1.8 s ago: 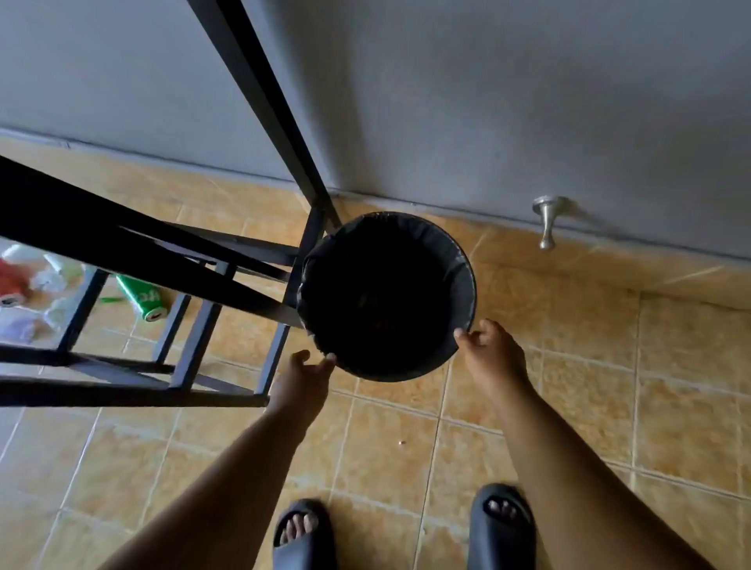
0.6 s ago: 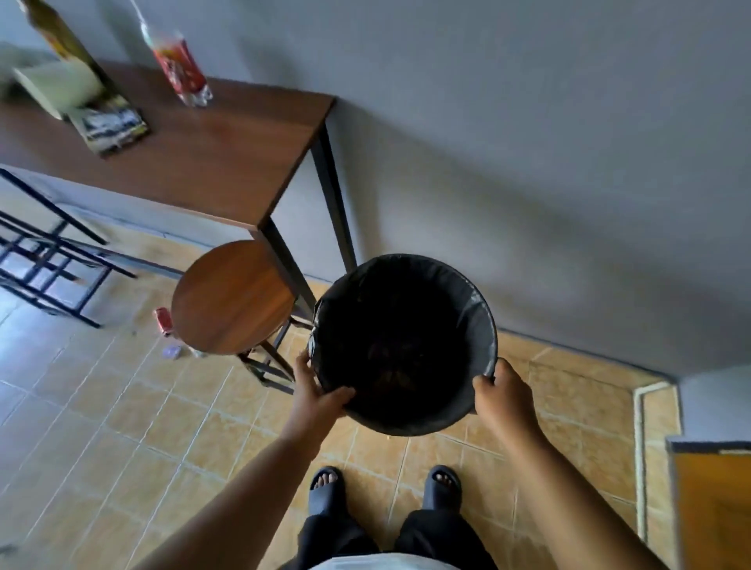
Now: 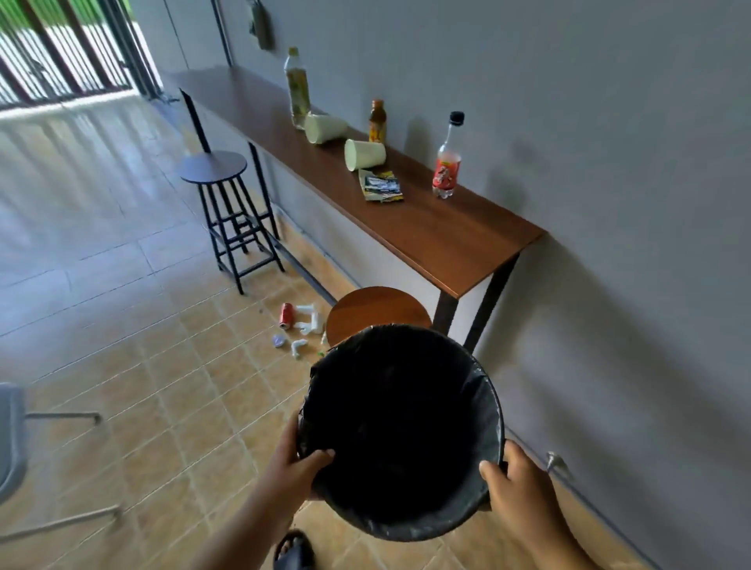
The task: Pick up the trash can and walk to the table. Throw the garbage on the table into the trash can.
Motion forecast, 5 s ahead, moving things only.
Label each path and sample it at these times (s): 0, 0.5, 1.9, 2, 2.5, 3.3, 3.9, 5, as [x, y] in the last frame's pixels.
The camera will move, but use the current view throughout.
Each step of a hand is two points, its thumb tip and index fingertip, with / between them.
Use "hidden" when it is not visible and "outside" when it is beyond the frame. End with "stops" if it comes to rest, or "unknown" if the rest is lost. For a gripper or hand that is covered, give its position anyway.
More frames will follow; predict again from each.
trash can with black liner: [401, 431] [227, 349] [235, 207] [238, 207] [261, 219] [265, 225] [261, 218] [255, 211]
snack wrappers: [380, 186] [380, 186] [380, 186] [380, 186] [380, 186] [378, 179] [266, 204] [241, 211]
left hand: [335, 457]/[324, 409] [152, 395]/[157, 340] [189, 202]/[212, 190] [195, 200]/[220, 190] [224, 213]/[248, 197] [226, 216]/[252, 203] [223, 215]/[248, 196] [216, 207]/[241, 190]
right hand: [485, 460]/[479, 465] [300, 359]/[295, 356] [260, 233]/[263, 237] [257, 232]/[260, 232] [291, 215]/[314, 222] [371, 188]/[379, 191] [275, 214]/[279, 211] [360, 158]/[373, 141]

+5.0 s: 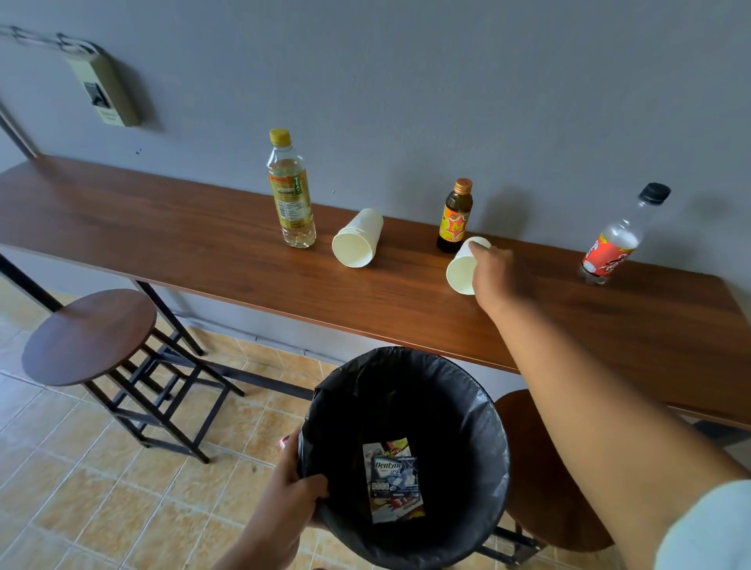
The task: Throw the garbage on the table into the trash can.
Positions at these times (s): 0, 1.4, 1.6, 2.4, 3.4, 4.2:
trash can with black liner: [404, 457] hidden [459, 464] [458, 469] [418, 456] [404, 457]
snack wrappers: [392, 479] hidden [458, 508] [447, 507] [421, 500] [402, 518]
cream paper cup: [467, 267] hidden [456, 465] [449, 466] [412, 448] [402, 463]
clear bottle with red label and black cap: [615, 244] [615, 244] [618, 246] [521, 289] [396, 484] [382, 488]
right hand: [481, 276]/[478, 242] [624, 248]/[618, 232] [642, 218]/[661, 184] [579, 258]/[584, 225] [412, 415]/[407, 405] [449, 249]/[462, 223]

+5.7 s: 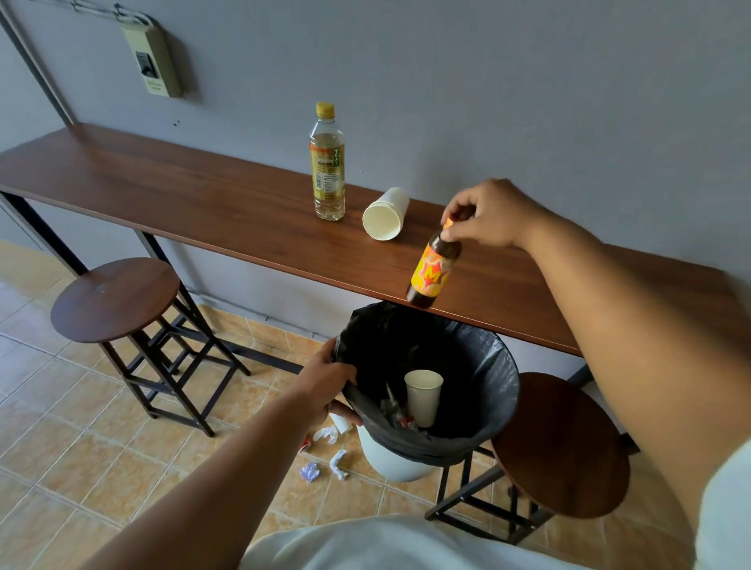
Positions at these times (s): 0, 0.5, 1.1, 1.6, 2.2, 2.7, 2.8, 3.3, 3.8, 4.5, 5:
trash can with black liner: [425, 388] [415, 386] [382, 371] [375, 368] [368, 367] [352, 359] [350, 357] [350, 356] [349, 360] [342, 360] [332, 361]
cream paper cup: [424, 396] [429, 392] [382, 376] [375, 372] [363, 358] [345, 353] [342, 352] [343, 349] [345, 350] [347, 352] [338, 355]
small brown bottle with yellow label: [433, 267] [413, 407] [377, 409] [374, 405] hidden hidden hidden hidden hidden hidden hidden
stacked cream paper cups: [386, 214] [386, 214] [382, 215] [360, 220] [379, 379] [363, 371] [362, 370] [362, 366] [367, 366] [359, 379] [348, 384]
tea bottle with yellow cap: [327, 163] [327, 163] [327, 163] [327, 163] [327, 163] [326, 169] [326, 172] [335, 178] [327, 340] [313, 357] [301, 361]
left hand: [356, 385]/[360, 341] [354, 381]/[358, 339] [313, 380]/[314, 334] [307, 377]/[305, 332] [297, 376]/[299, 332] [284, 373]/[281, 327] [282, 372]/[279, 327] [284, 370]/[279, 325] [286, 370]/[278, 327] [278, 374]/[273, 328] [259, 382]/[256, 335]
right hand: [445, 234]/[444, 225] [408, 372]/[408, 372] [377, 250]/[383, 216] [390, 214]/[383, 207] [375, 333]/[375, 338] [322, 147]/[322, 107] [325, 158]/[315, 107] [333, 138]/[336, 118] [306, 295]/[321, 295] [361, 338]/[364, 314] [397, 347]/[409, 339]

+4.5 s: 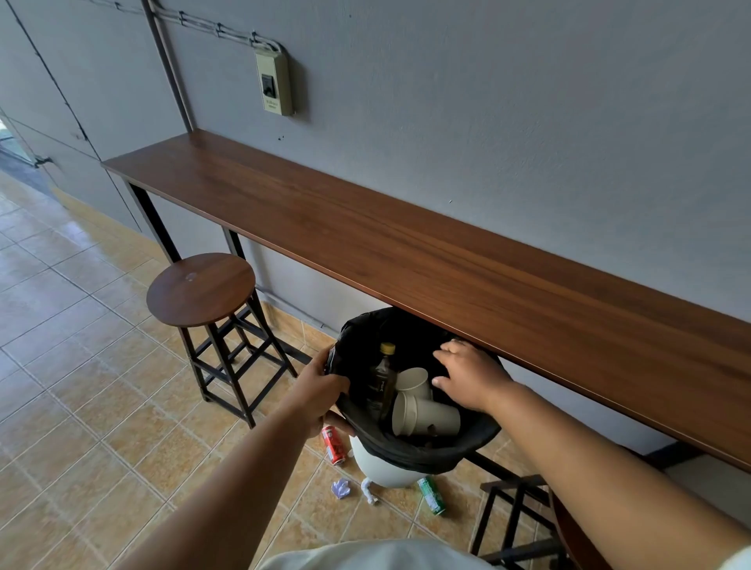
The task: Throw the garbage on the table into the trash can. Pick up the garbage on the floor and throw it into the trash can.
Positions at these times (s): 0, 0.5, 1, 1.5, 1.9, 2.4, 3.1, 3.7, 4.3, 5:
trash can with black liner: [413, 394] [400, 392] [360, 399] [313, 441] [291, 474] [270, 461] [261, 458] stops
cream paper cup: [412, 383] [401, 383] [369, 391] [318, 428] [298, 463] [281, 449] [275, 446] stops
small brown bottle with yellow label: hidden hidden [371, 456] [330, 483] [304, 502] [286, 488] [278, 486] hidden hidden hidden
stacked cream paper cups: [426, 416] [410, 417] [375, 424] [331, 449] [305, 479] [287, 469] stops
tea bottle with yellow cap: [380, 383] [366, 384] [332, 393] [285, 438] [271, 473] [260, 461] [254, 458] [256, 450] stops
red cola can: [333, 444] [333, 444] [333, 444] [333, 444] [333, 444] [333, 444] [333, 444] [333, 444] [333, 443] [333, 423]
small white paper cup: [378, 441] [378, 441] [378, 441] [378, 441] [378, 441] [378, 441] [378, 441] [378, 441] [378, 441] [358, 415]
left hand: [352, 398]/[352, 349] [333, 403]/[334, 354] [293, 420]/[296, 369] [253, 485]/[241, 437] [244, 513]/[237, 478] [233, 493]/[231, 466] [228, 482]/[222, 460] [335, 437]/[330, 427] [343, 452]/[331, 455] [339, 436]/[332, 430]
right hand: [435, 375]/[438, 349] [473, 392]/[484, 384] [432, 411]/[427, 398] [381, 435]/[371, 425] [341, 467]/[333, 459] [312, 456]/[307, 453] [298, 447]/[302, 453] [370, 433]/[378, 430] [372, 448]/[386, 435] [350, 430]/[361, 413]

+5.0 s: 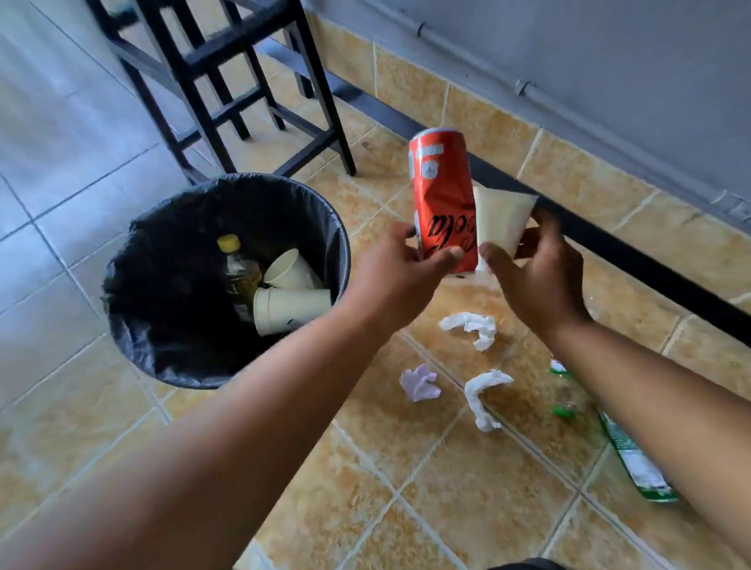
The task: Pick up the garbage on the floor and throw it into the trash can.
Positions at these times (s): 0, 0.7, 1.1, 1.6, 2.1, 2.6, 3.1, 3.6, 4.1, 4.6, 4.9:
red cola can: [442, 200] [250, 295] [235, 324] stops
small white paper cup: [501, 226] [299, 267] stops
crumpled purple paper: [420, 382] [420, 382] [420, 382] [429, 384] [461, 330] [262, 228] [251, 307] [266, 305] stops
crumpled white tissues: [478, 362] [478, 362] [478, 362] [475, 362] [479, 296] [324, 204] [276, 304] [293, 310] [308, 315] stops
clear plastic cups: [469, 272] [469, 272] [469, 272] [469, 272] [469, 272] [469, 272] [469, 272] [469, 272] [469, 272] [475, 286] [467, 305]
clear bottle with green label: [563, 370] [563, 370] [563, 370] [563, 370] [563, 370] [563, 370] [563, 370] [563, 370] [563, 370] [570, 354] [552, 354]
left hand: [457, 247]/[431, 236] [264, 275]/[216, 261] [447, 344]/[437, 311] [432, 385]/[419, 365] [457, 332]/[453, 313] [255, 240]/[243, 202] [245, 320]/[225, 278] [396, 241]/[384, 201] [471, 295]/[461, 263] [471, 316]/[446, 283] [475, 336]/[440, 313]
right hand: [482, 248]/[520, 213] [391, 230]/[403, 222] [491, 360]/[484, 311] [492, 359]/[486, 354] [494, 305]/[485, 298] [352, 202]/[349, 181] [286, 284]/[272, 254] [513, 267]/[509, 251] [583, 367]/[615, 365] [554, 348]/[594, 353] [537, 358]/[579, 338]

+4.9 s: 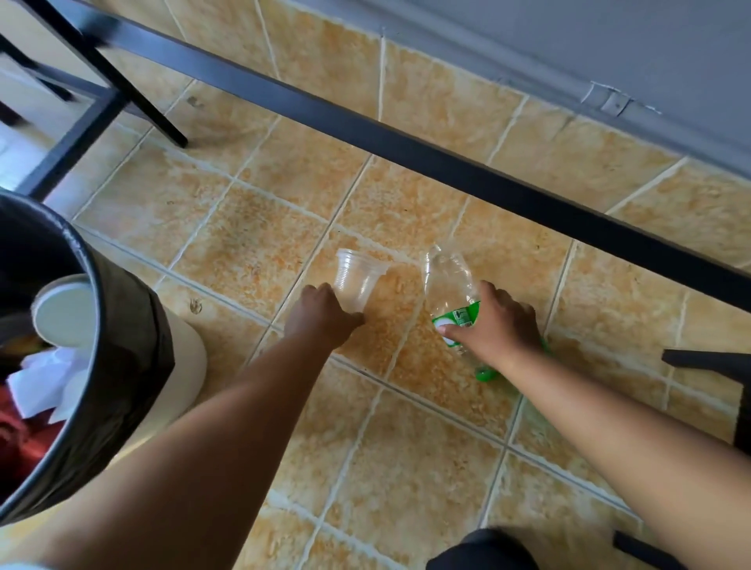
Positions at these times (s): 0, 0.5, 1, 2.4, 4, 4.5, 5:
trash can with black liner: [76, 350] [76, 350] [76, 350] [12, 327] hidden [354, 287] [352, 288]
tea bottle with yellow cap: outside outside outside [73, 235] hidden [331, 213] [331, 214]
red cola can: [23, 435] [23, 435] [23, 435] [46, 389] hidden [285, 321] [312, 364]
small white paper cup: [65, 313] [65, 313] hidden [211, 263] hidden hidden [445, 287]
crumpled white tissues: [73, 393] [73, 393] [73, 393] [166, 382] hidden [377, 374] [382, 364]
clear plastic cups: [356, 281] [327, 278] outside outside hidden [307, 301] [285, 306]
clear bottle with green label: [455, 313] [410, 311] [36, 207] [60, 330] hidden [383, 314] [400, 318]
green soda can: [555, 411] [555, 411] [555, 411] [555, 411] [558, 334] [435, 242] [354, 274]
left hand: [369, 317]/[328, 298] [349, 311]/[305, 295] outside outside unknown
right hand: [438, 325]/[479, 288] [421, 309]/[433, 289] [104, 197]/[155, 166] [228, 228]/[240, 251] [532, 341]/[568, 290] [395, 212]/[430, 181] [432, 202]/[458, 202]

